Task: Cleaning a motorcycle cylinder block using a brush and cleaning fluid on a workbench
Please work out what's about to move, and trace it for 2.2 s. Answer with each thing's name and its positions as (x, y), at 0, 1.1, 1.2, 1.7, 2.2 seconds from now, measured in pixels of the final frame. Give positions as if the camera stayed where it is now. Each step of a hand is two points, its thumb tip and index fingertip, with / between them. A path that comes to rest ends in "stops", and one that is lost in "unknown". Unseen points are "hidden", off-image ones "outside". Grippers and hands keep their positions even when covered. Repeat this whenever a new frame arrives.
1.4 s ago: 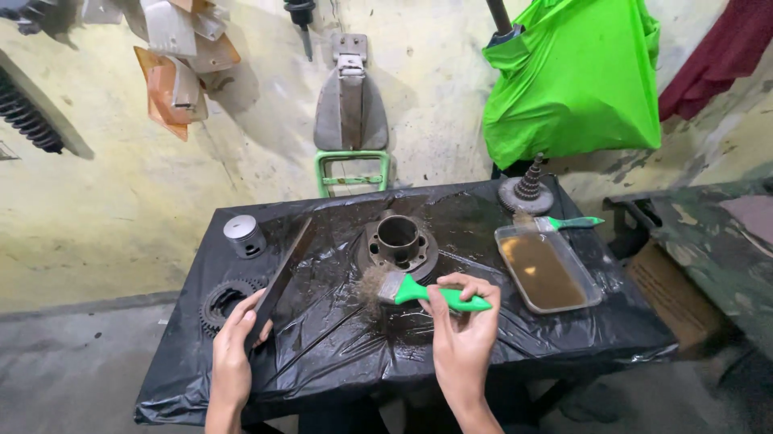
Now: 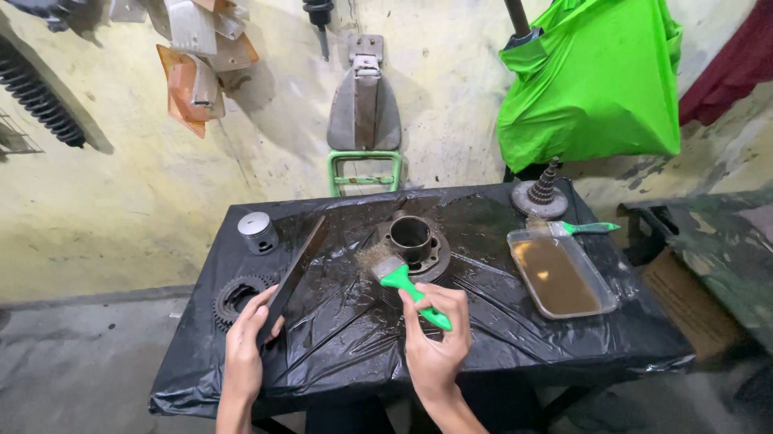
green-handled paintbrush: (405, 285) (400, 282) (407, 283) (417, 303) (482, 284)
right hand: (406, 295)/(416, 306) (397, 292)/(410, 300) (409, 294)/(419, 305) (420, 311)/(431, 326) (500, 284)/(517, 294)

